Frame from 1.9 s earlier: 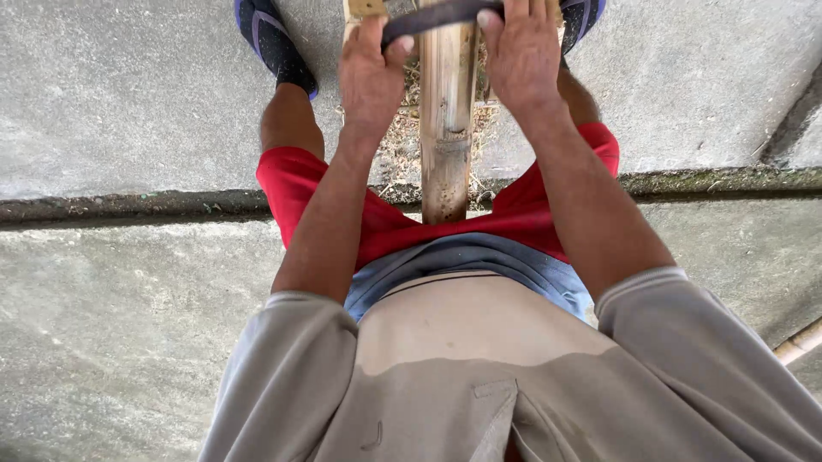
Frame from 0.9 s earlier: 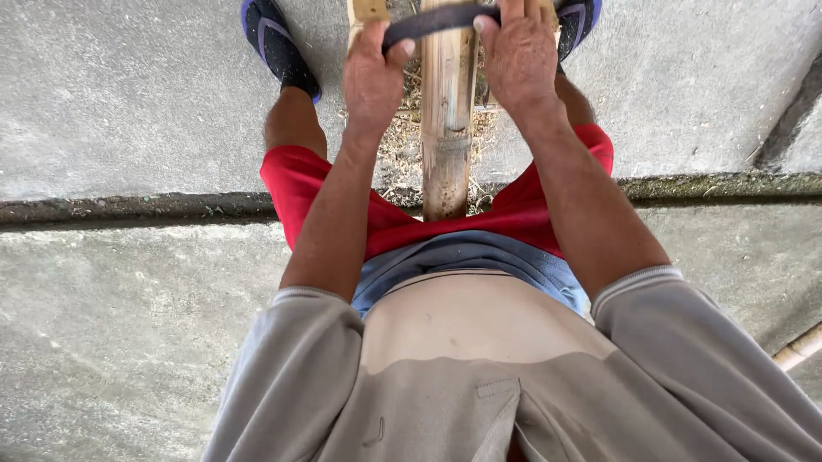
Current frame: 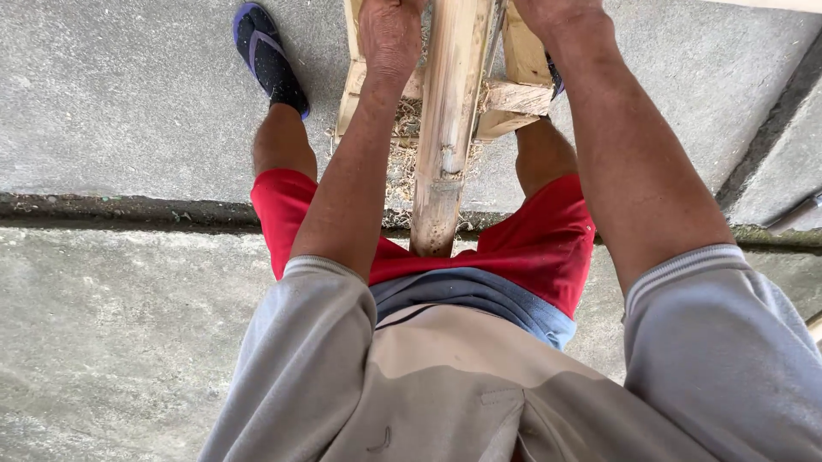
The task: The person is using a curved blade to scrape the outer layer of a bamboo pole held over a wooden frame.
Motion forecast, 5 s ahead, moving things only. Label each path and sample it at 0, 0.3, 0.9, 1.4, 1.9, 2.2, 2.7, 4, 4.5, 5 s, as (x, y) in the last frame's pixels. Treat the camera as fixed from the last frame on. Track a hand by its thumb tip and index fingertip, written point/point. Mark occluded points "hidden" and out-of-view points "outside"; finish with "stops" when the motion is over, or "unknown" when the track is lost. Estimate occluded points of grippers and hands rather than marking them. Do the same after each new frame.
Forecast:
curved metal blade: hidden hidden hidden (446, 18) (451, 92) (443, 160) hidden (435, 29) (443, 77) (451, 43)
left hand: outside/(418, 3) outside outside/(421, 2) (431, 39)/(410, 20) (425, 112)/(409, 101) (421, 173)/(406, 164) (411, 33)/(402, 39) (421, 61)/(401, 54) (422, 104)/(412, 95) (428, 70)/(414, 52)

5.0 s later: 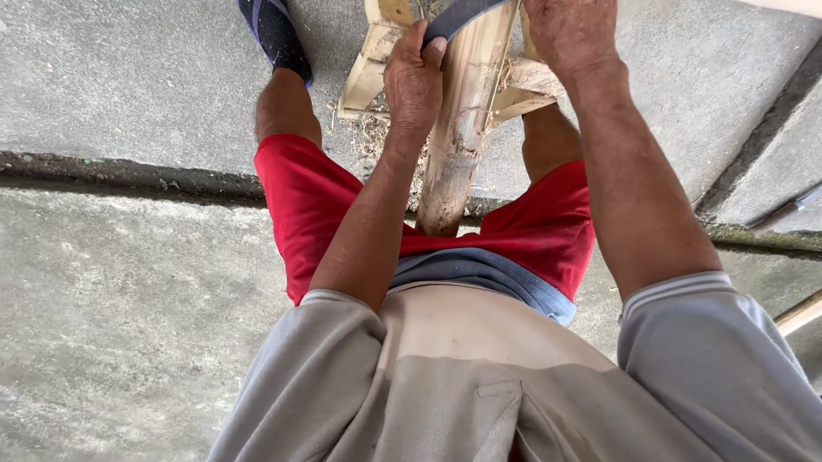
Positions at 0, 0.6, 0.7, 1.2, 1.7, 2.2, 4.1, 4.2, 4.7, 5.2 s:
curved metal blade: (465, 9) (462, 92) (464, 42) (456, 89) (453, 108) (449, 114) (437, 30) (463, 80) (458, 86) (459, 98)
left hand: (439, 37)/(424, 17) (426, 105)/(414, 91) (427, 78)/(415, 62) (423, 111)/(415, 102) (421, 129)/(415, 119) (418, 136)/(414, 130) (414, 28)/(412, 29) (423, 90)/(416, 74) (417, 96)/(412, 93) (422, 116)/(414, 117)

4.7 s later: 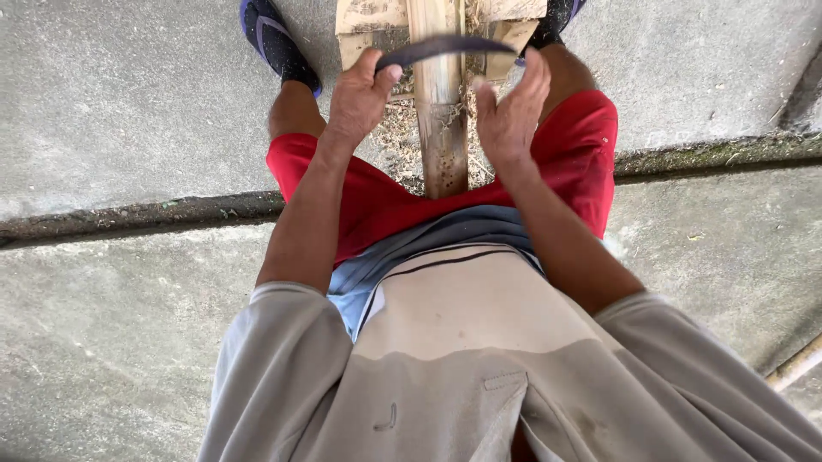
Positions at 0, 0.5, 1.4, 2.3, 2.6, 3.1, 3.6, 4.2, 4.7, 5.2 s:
curved metal blade: (439, 45) (443, 58) (452, 73) (459, 72) (458, 80) (443, 51) (401, 43) (451, 64) stops
left hand: (397, 67)/(393, 65) (407, 87)/(401, 90) (410, 89)/(407, 89) (404, 82)/(399, 82) (416, 90)/(406, 93) (410, 85)/(402, 90) (401, 88)/(396, 93) (409, 101)/(402, 104) (411, 100)/(407, 104) (406, 85)/(404, 87)
right hand: (462, 88)/(511, 61) (416, 174)/(476, 134) (420, 170)/(469, 136) (419, 170)/(470, 130) (416, 170)/(467, 131) (416, 172)/(469, 133) (417, 171)/(472, 133) stops

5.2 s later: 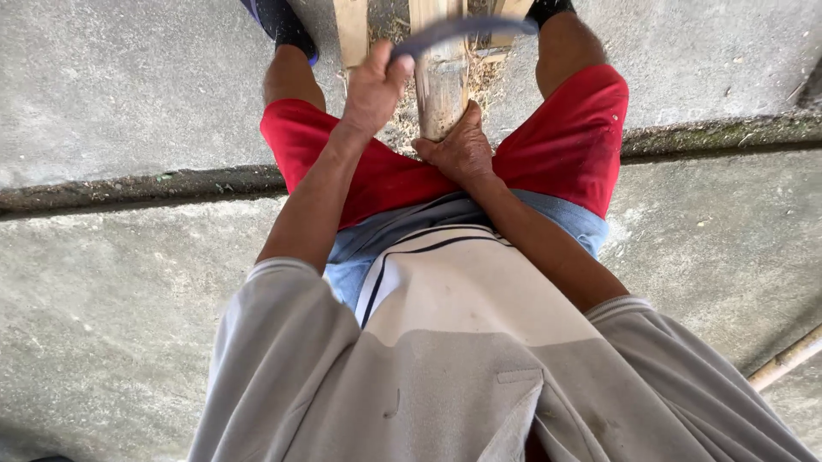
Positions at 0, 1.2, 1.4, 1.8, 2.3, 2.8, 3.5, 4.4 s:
curved metal blade: (452, 28) (457, 40) (428, 13) (458, 37) (462, 36) (460, 30) (459, 36) (446, 10)
left hand: (400, 47)/(399, 50) (399, 59)/(394, 60) (397, 58)/(392, 59) (415, 58)/(407, 60) (416, 53)/(409, 64) (415, 60)/(413, 66) (417, 65)/(419, 76) (416, 43)/(413, 53)
right hand: (418, 143)/(475, 100) (419, 139)/(481, 94) (421, 140)/(479, 95) (422, 142)/(483, 95) (427, 142)/(482, 96) (429, 139)/(485, 91) (426, 139)/(476, 92) outside

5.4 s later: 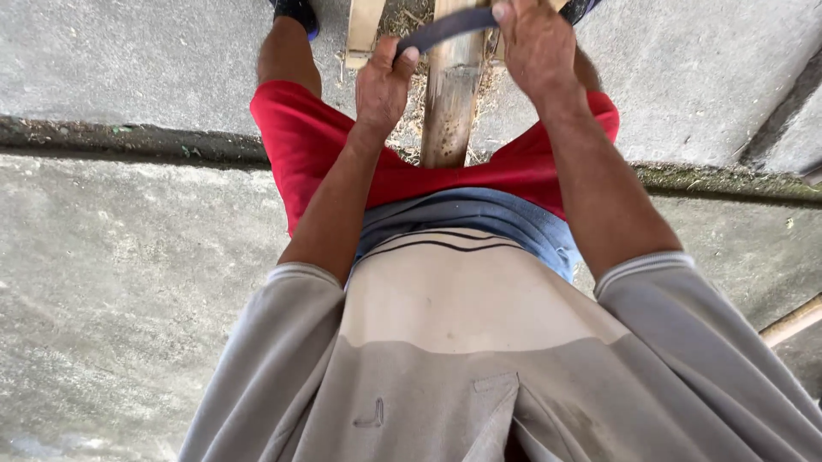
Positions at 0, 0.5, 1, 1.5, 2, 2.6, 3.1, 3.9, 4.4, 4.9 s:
curved metal blade: (452, 24) (449, 48) (443, 60) (446, 100) (456, 87) (452, 75) (450, 79) (447, 50) (446, 66) (258, 25)
left hand: (416, 54)/(405, 65) (412, 73)/(403, 80) (412, 82)/(406, 91) (415, 110)/(405, 119) (425, 74)/(413, 72) (421, 71)/(409, 63) (418, 81)/(406, 86) (413, 72)/(404, 74) (411, 78)/(398, 87) (264, 96)/(283, 111)
right hand: (497, 19)/(514, 31) (490, 40)/(510, 52) (479, 47)/(502, 57) (490, 93)/(506, 106) (501, 70)/(511, 74) (501, 55)/(501, 66) (494, 74)/(508, 82) (486, 49)/(504, 64) (488, 58)/(506, 80) (416, 112)/(439, 55)

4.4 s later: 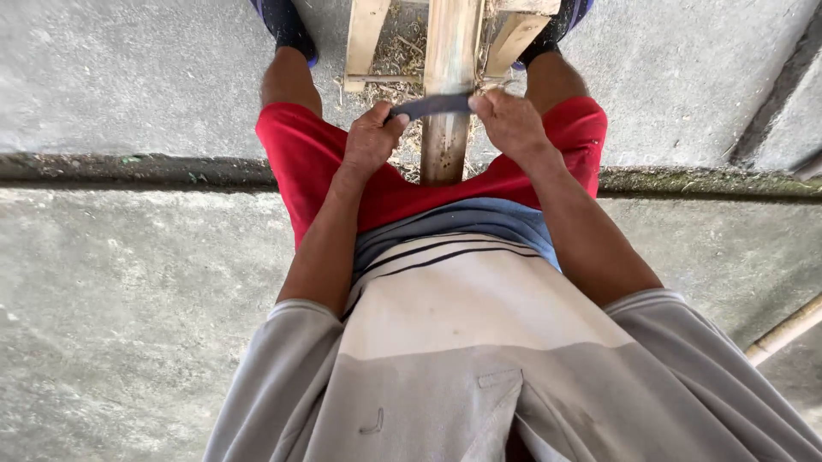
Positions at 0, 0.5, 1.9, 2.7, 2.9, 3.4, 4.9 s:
curved metal blade: (435, 104) (266, 76) (340, 18) (440, 26) (442, 43) (437, 118) hidden
left hand: (404, 116)/(393, 125) (271, 137)/(288, 149) (322, 81)/(330, 92) (419, 55)/(415, 62) (415, 51)/(410, 61) (414, 127)/(406, 135) outside
right hand: (474, 95)/(492, 114) (410, 146)/(429, 95) outside (483, 5)/(497, 11) (484, 21)/(500, 36) (475, 116)/(487, 123) outside

